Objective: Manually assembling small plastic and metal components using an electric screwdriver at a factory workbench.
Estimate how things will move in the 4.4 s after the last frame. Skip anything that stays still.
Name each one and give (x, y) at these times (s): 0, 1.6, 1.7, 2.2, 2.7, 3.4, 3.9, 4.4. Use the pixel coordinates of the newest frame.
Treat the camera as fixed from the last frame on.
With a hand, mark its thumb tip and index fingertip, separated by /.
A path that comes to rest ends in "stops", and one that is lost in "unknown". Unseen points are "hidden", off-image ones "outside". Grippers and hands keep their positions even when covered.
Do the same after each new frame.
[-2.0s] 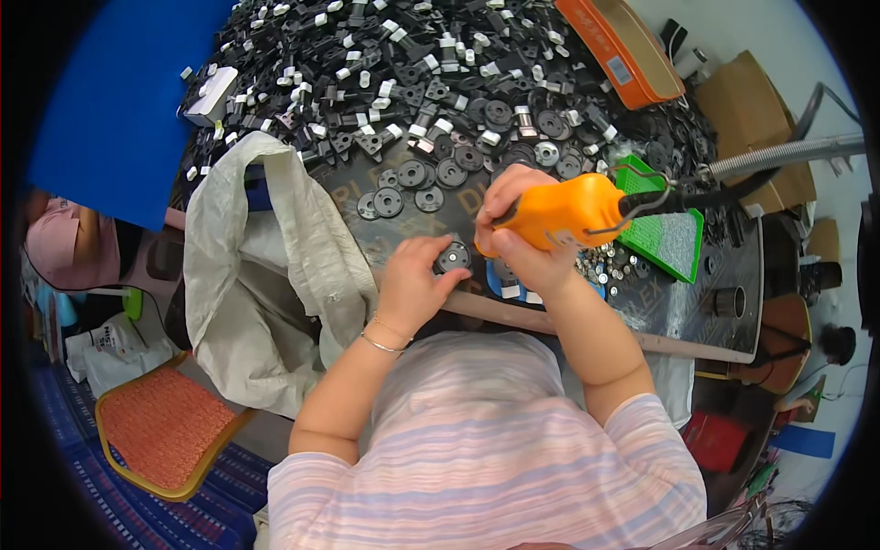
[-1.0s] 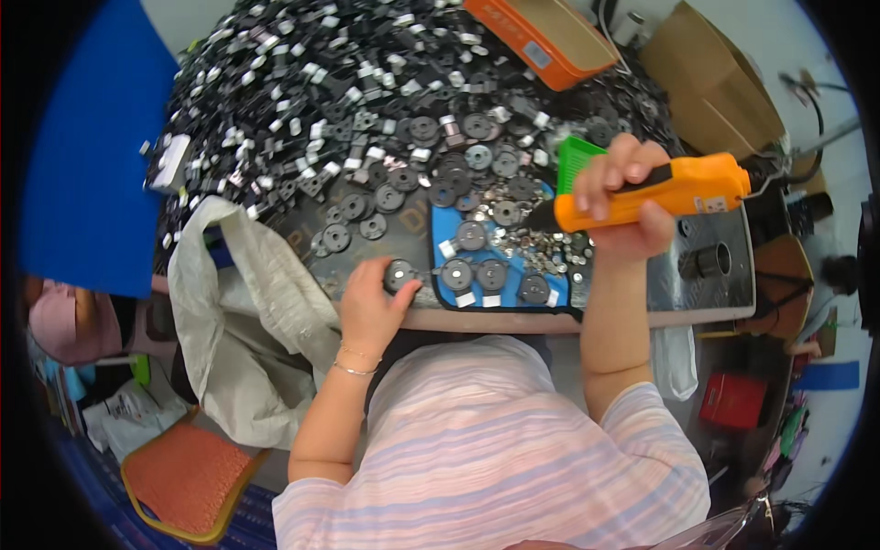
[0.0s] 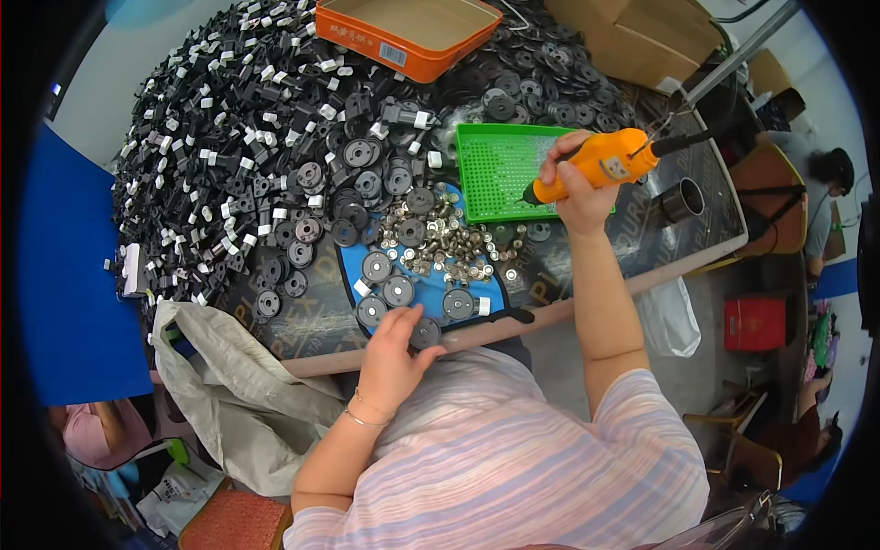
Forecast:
orange electric screwdriver: (595, 165) (476, 281) (483, 283) (462, 278) (615, 169) (598, 169) (594, 228) (487, 290)
black disc assembly with white tab: (425, 333) (426, 316) (427, 315) (426, 317) (423, 310) stops
left hand: (443, 356)/(421, 311) (440, 331)/(421, 296) (440, 331)/(422, 298) (441, 332)/(421, 297) (440, 324)/(416, 293) stops
right hand: (554, 163)/(567, 146) (411, 326)/(403, 307) (418, 328)/(411, 305) (402, 325)/(404, 301) (576, 164)/(584, 145) (554, 168)/(567, 151) (551, 258)/(539, 221) (416, 341)/(414, 317)

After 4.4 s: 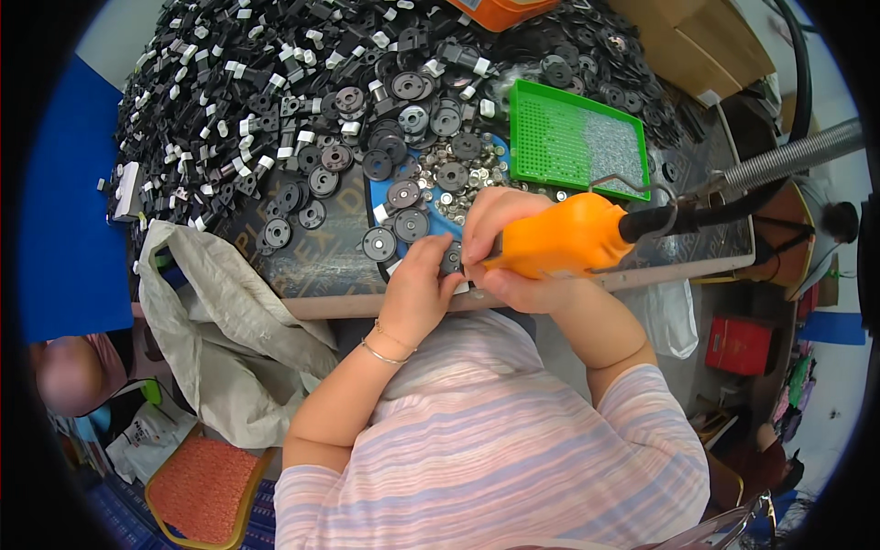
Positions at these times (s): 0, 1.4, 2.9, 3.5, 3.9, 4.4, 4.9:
orange electric screwdriver: (561, 239) (648, 143) (450, 163) (663, 138) (648, 141) (651, 135) (517, 178)
black disc assembly with white tab: (378, 243) (378, 243) (408, 238) (399, 241) (392, 240) (394, 241) hidden
left hand: (459, 278)/(449, 237) (460, 278)/(447, 236) (431, 246)/(408, 213) (426, 246)/(402, 217) (421, 245)/(393, 219) (429, 247)/(396, 219) (436, 245)/(407, 217)
right hand: (472, 284)/(474, 257) (611, 132)/(620, 118) (380, 208)/(385, 183) (624, 129)/(634, 105) (605, 127)/(622, 114) (614, 122)/(624, 109) (443, 217)/(445, 185)

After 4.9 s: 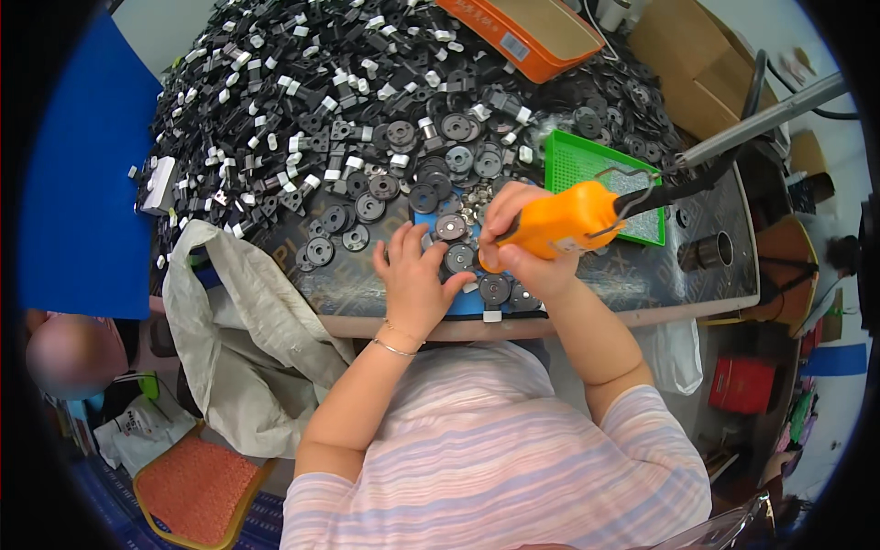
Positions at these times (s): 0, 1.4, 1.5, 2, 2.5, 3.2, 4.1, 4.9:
orange electric screwdriver: (561, 224) (673, 189) (671, 188) (678, 193) (686, 200) (459, 219) (671, 182) (680, 193)
left hand: (469, 278)/(444, 251) (461, 280)/(436, 252) (461, 280)/(437, 252) (461, 279)/(437, 252) (436, 297)/(406, 248) (441, 290)/(422, 256) (434, 289)/(413, 258) (429, 295)/(407, 259)
right hand: (496, 253)/(499, 226) (640, 172)/(654, 166) (639, 171)/(652, 165) unknown

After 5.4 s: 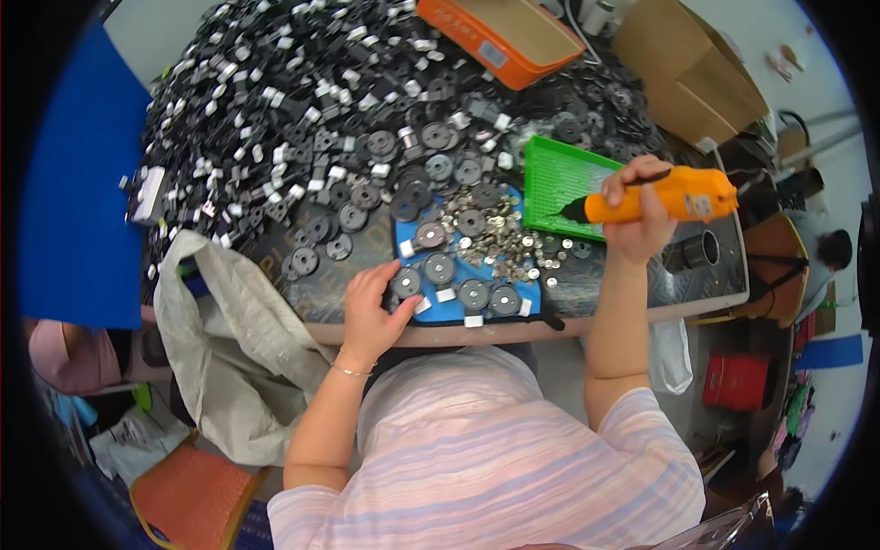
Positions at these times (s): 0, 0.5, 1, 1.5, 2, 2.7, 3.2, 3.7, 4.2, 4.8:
orange electric screwdriver: (660, 198) (480, 245) (460, 261) (679, 242) (676, 228) stops
black disc assembly with white tab: (473, 294) (473, 294) (473, 294) (473, 294) (473, 294) (345, 367) hidden hidden hidden hidden
black disc assembly with white tab: (505, 300) (505, 300) (505, 300) (505, 300) (505, 300) (347, 337) hidden hidden hidden hidden
black disc assembly with white tab: (406, 282) (413, 281) (414, 280) (418, 286) (422, 293) hidden hidden hidden hidden hidden
black disc assembly with white tab: (439, 268) (439, 268) (439, 268) (439, 268) (416, 261) hidden hidden hidden hidden hidden
left hand: (416, 301)/(397, 265) (423, 299)/(406, 262) (422, 297)/(407, 263) (448, 304)/(428, 241) (441, 306)/(435, 267) (228, 389)/(208, 383) (218, 364)/(209, 359) (297, 179)/(256, 151) (316, 165)/(259, 136) (274, 162)/(249, 147)
right hand: (634, 191)/(635, 173) (417, 287)/(417, 256) (406, 311)/(397, 280) (662, 244)/(662, 212) (530, 328)/(544, 302) (370, 385)/(324, 354) (359, 441)/(322, 417) (677, 538)/outside (715, 460)/(703, 460) (677, 505)/(650, 518)

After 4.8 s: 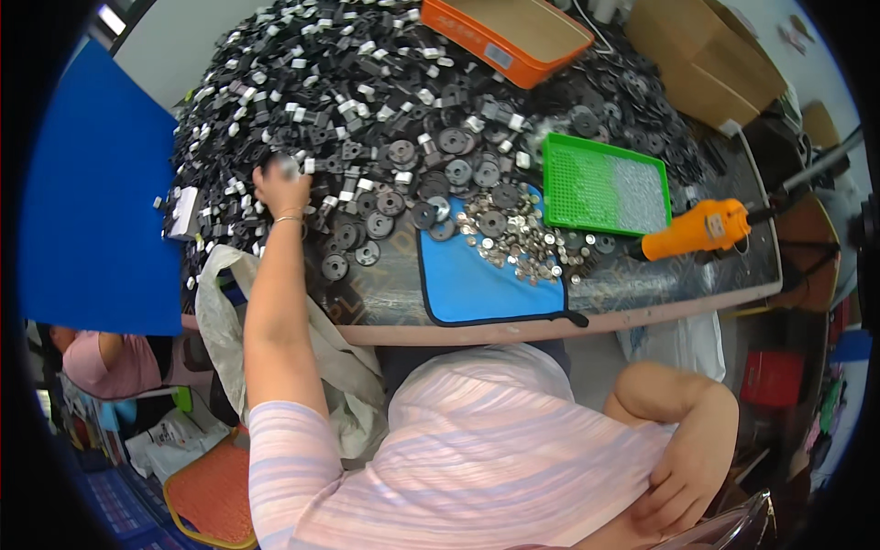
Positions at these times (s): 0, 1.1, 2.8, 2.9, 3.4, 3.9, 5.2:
black triangular bracket with white tip: hidden hidden (438, 273) (436, 275) (442, 274) (448, 256) (444, 271)
black triangular bracket with white tip: hidden hidden hidden hidden hidden (535, 265) (504, 279)
left hand: (305, 174)/(280, 161) (400, 246)/(398, 214) (426, 301)/(425, 282) (427, 303)/(422, 283) (429, 325)/(423, 299) (443, 282)/(448, 257) (408, 274)/(412, 256)
right hand: (688, 514)/(660, 526) (656, 494)/(625, 509) (442, 286)/(436, 267) (438, 294)/(433, 276) (483, 269)/(480, 230) (535, 263)/(538, 239) (511, 249)/(505, 227)

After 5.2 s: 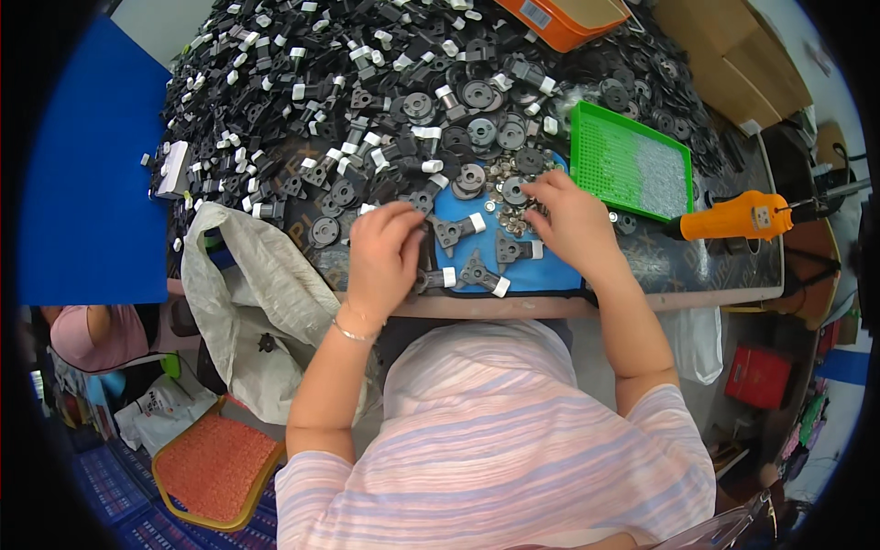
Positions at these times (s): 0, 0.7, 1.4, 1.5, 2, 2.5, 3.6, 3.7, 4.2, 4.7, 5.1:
left hand: (416, 238)/(422, 218) (400, 249)/(418, 232) (406, 257)/(396, 229) (402, 259)/(393, 235) (393, 266)/(384, 250) (377, 260)/(372, 251) (393, 259)/(379, 241) (394, 259)/(381, 238) unknown
right hand: (530, 217)/(525, 193) (494, 171)/(488, 159) (501, 209)/(498, 206) (500, 207)/(496, 203) (470, 239)/(468, 225) (471, 241)/(463, 217) (408, 231)/(395, 206) (408, 230)/(395, 205) (418, 234)/(408, 211) (439, 260)/(431, 251) (436, 256)/(432, 252)

